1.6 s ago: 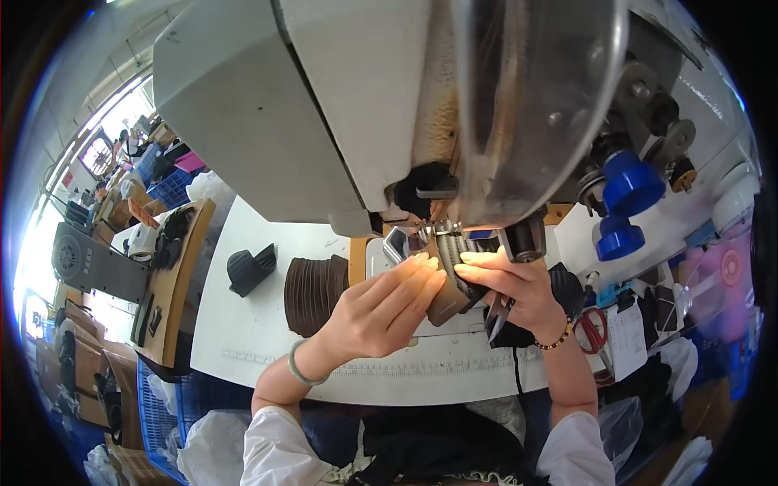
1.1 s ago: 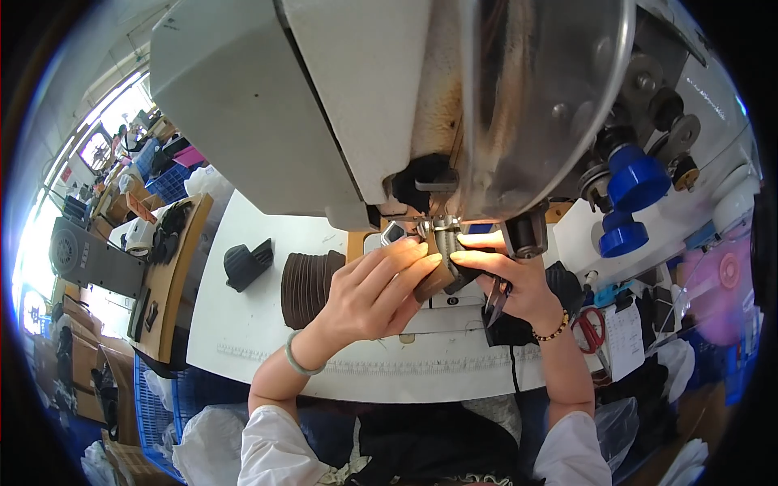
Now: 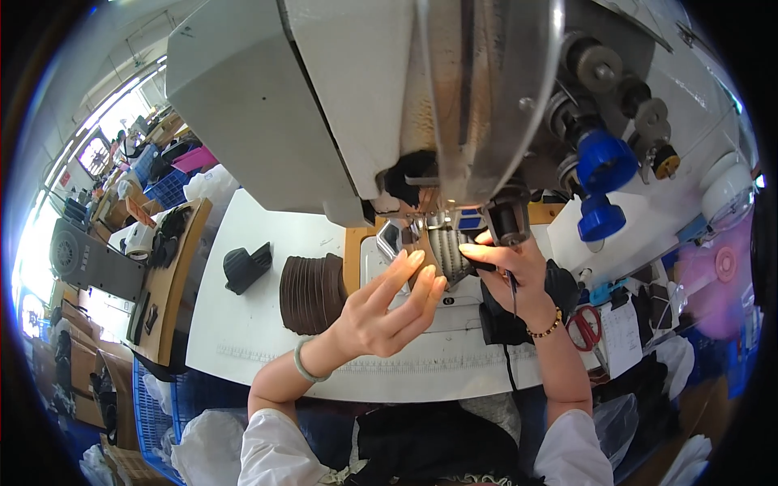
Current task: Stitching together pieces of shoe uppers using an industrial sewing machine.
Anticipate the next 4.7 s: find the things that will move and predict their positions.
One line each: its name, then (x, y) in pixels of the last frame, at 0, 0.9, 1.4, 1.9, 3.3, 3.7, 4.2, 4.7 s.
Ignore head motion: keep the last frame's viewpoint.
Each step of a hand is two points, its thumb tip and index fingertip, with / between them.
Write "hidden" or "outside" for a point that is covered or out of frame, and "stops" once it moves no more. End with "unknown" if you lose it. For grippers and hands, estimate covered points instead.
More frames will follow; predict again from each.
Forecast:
metal thread snips: (512, 287) (506, 290) (504, 283) (498, 268) (517, 268) (602, 270) (561, 250) (495, 330)
black ribbed shoe upper with brown trim: (442, 253) (445, 245) (446, 243) (471, 249) (475, 237) stops
black ribbed shoe panel: hidden hidden hidden hidden (512, 310) (558, 257) (471, 283) (467, 281)
left hand: (425, 286)/(435, 281) (409, 266)/(425, 258) (411, 265)/(421, 254) (406, 253)/(411, 241) (401, 247)/(403, 231) (428, 324)/(438, 307) (432, 305)/(448, 292) (432, 293)/(437, 313)
right hand: (476, 268)/(465, 250) (490, 262)/(469, 247) (489, 259)/(472, 243) (480, 244)/(473, 228) (504, 267)/(509, 247) (561, 258)/(561, 258) (532, 259)/(531, 242) (493, 303)/(477, 272)

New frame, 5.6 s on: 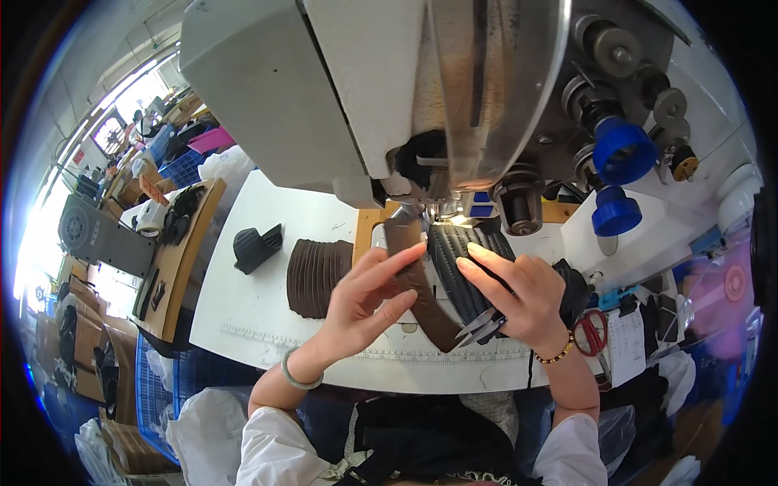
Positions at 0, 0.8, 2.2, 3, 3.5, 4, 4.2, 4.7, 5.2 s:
metal thread snips: (481, 328) (499, 322) (493, 311) (502, 308) (510, 307) (508, 297) (498, 302) hidden hidden
black ribbed shoe panel: (468, 270) (475, 271) (472, 266) (477, 265) (477, 257) (471, 251) (467, 251) (486, 255) (486, 255)
curved brown leather strip: (419, 279) (439, 292) (446, 289) (455, 293) (460, 293) (458, 284) (452, 282) (449, 276) (449, 276)
left hand: (405, 295)/(416, 248) (416, 277)/(438, 269) (405, 263)/(441, 245) (422, 267)/(441, 246) (416, 274)/(431, 254) (416, 262)/(433, 246) (413, 258)/(425, 240) (391, 202)/(393, 200) (403, 210)/(405, 194)
right hand: (482, 288)/(466, 261) (482, 294)/(476, 260) (477, 284)/(472, 251) (484, 283)/(479, 254) (489, 294)/(473, 265) (479, 284)/(473, 256) (473, 281)/(466, 249) (513, 203)/(521, 182) (480, 225)/(490, 190)

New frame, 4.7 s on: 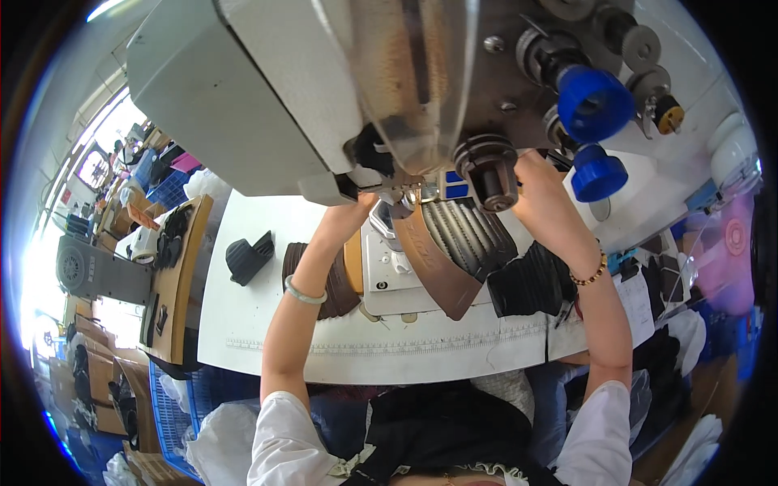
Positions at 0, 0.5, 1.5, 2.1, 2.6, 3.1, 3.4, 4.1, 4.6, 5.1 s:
metal thread snips: hidden hidden hidden (551, 205) (571, 233) (507, 285) (500, 292) (488, 288) (489, 294) (484, 290)
black ribbed shoe upper with brown trim: hidden hidden hidden (229, 251) (270, 272) (257, 251) stops
black ribbed shoe panel: (469, 236) (469, 236) (469, 236) (469, 236) (469, 236) (463, 237) (456, 238) stops
left hand: (373, 195)/(376, 193) (387, 201)/(387, 185) (347, 162)/(343, 159) (229, 244)/(233, 241) (286, 233)/(282, 223) (210, 213)/(209, 196) (399, 275)/(421, 248) (406, 281)/(425, 251) (410, 278)/(429, 254) (405, 272)/(426, 240)
right hand: (497, 180)/(502, 158) (466, 206)/(471, 169) (523, 179)/(522, 160) (540, 210)/(545, 181) (547, 228)/(558, 204) (503, 264)/(472, 248) (496, 274)/(466, 254) (479, 265)/(458, 247) (479, 270)/(458, 248) (473, 264)/(454, 237)

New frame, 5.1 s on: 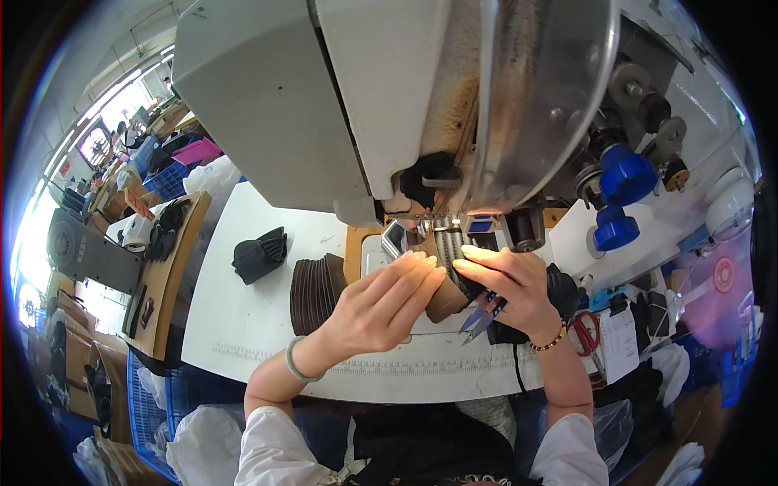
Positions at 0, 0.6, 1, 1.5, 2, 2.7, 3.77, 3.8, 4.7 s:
metal thread snips: (483, 315) (481, 312) (482, 304) (497, 291) (505, 297) (499, 296) (494, 280) (494, 280) (515, 270)
black ribbed shoe panel: (458, 260) (455, 261) (450, 255) (449, 254) (451, 256) (449, 249) (472, 249) (472, 250) (479, 238)
curved brown leather strip: (438, 286) (434, 284) (430, 274) (434, 260) (428, 258) (425, 243) hidden hidden hidden
left hand: (408, 293)/(433, 264) (408, 293)/(433, 267) (404, 286)/(426, 256) (422, 287)/(434, 275) (428, 285)/(436, 281) (411, 271)/(429, 265) (409, 255)/(415, 241) (408, 254)/(415, 240) (401, 251)/(408, 237)
right hand: (473, 289)/(459, 263) (484, 285)/(460, 263) (478, 281)/(456, 256) (483, 272)/(457, 249) (480, 274)/(462, 253) (484, 268)/(467, 253) (487, 258)/(471, 237) (487, 256)/(472, 236) (507, 263)/(494, 227)

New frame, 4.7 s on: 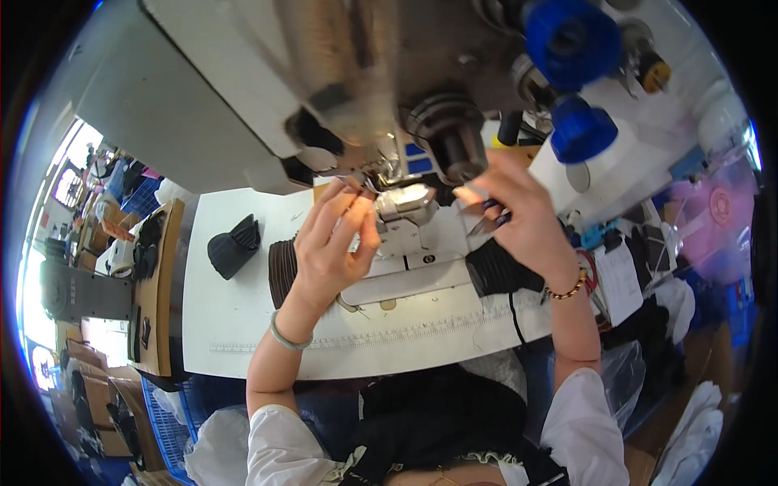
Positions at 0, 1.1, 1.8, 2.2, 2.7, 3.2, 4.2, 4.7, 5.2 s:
metal thread snips: (491, 216) (525, 263) (467, 296) (465, 297) (463, 291) (465, 295) (461, 282) (467, 273) (480, 273)
black ribbed shoe panel: (498, 267) (433, 240) (441, 242) (444, 231) (441, 233) (444, 234) (435, 228) stops
curved brown leather strip: hidden hidden (310, 271) (304, 247) (397, 258) (415, 273) (417, 267) (419, 260) (377, 245)
left hand: (366, 214)/(368, 199) (394, 237)/(402, 234) (318, 253)/(296, 242) (298, 241)/(288, 227) (378, 279)/(390, 225) (373, 262)/(392, 228) (370, 247)/(388, 213) (372, 246)/(382, 210) (348, 243)/(359, 214)
right hand: (482, 210)/(459, 173) (496, 248)/(494, 205) (451, 254)/(426, 224) (460, 245)/(432, 224) (448, 257)/(428, 231) (462, 243)/(430, 236) (443, 251)/(428, 221) (443, 251)/(429, 218) (448, 257)/(432, 232)

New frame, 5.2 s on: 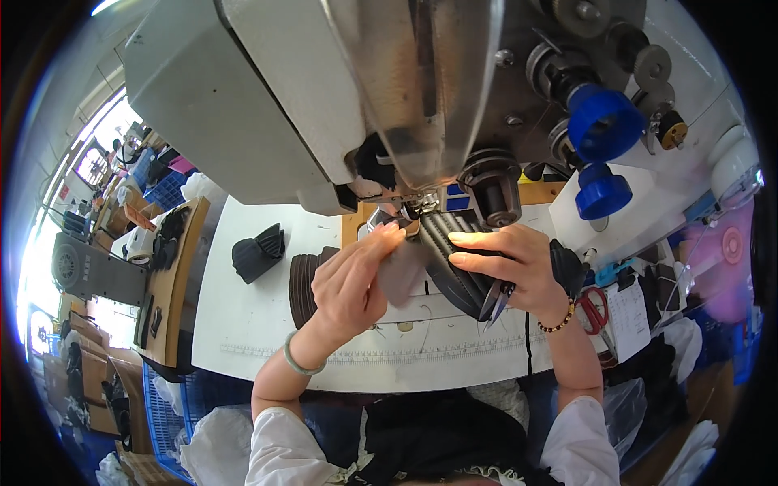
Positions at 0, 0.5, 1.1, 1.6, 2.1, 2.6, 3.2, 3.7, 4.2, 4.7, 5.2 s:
metal thread snips: (497, 303) (503, 300) (494, 290) (487, 293) hidden hidden hidden hidden (529, 194) (530, 197) (567, 219)
black ribbed shoe panel: hidden hidden hidden hidden hidden hidden hidden hidden hidden (235, 242) (265, 256)
black ribbed shoe panel: (459, 260) (458, 256) (454, 248) (447, 245) (465, 246) stops
curved brown leather strip: (402, 267) (440, 300) (436, 287) (431, 278) (427, 270) stops
left hand: (375, 263)/(389, 237) (396, 276)/(414, 256) (401, 267)/(417, 244) (400, 260)/(416, 238) (381, 207)/(378, 190) (391, 203)/(386, 181) (395, 200)/(373, 167) (386, 193)/(377, 177) (288, 157)/(278, 144) (252, 224)/(248, 221) (268, 237)/(265, 218)
right hand: (468, 284)/(456, 260) (466, 283)/(459, 262) (463, 284)/(452, 249) (468, 279)/(448, 243) (500, 194)/(501, 176) (477, 200)/(475, 171) (472, 202)/(476, 185) (477, 200)/(480, 187) (519, 193)/(519, 165) (516, 196)/(522, 170) (528, 205)/(541, 198)

